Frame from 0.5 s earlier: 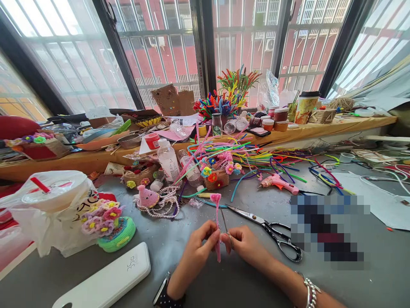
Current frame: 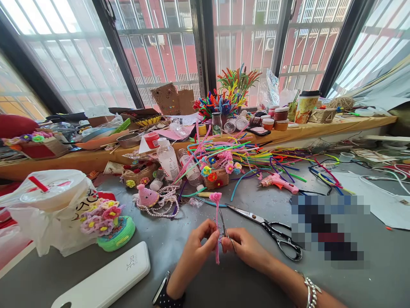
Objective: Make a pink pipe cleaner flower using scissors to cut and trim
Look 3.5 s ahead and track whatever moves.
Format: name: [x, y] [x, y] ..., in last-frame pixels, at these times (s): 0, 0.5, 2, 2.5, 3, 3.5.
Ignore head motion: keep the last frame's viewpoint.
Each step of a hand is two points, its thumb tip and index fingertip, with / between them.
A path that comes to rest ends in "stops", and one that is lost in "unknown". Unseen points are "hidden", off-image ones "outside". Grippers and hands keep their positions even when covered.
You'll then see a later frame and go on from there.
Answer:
left hand: [220, 231]/[217, 240] [222, 233]/[219, 241] [224, 233]/[221, 245] stops

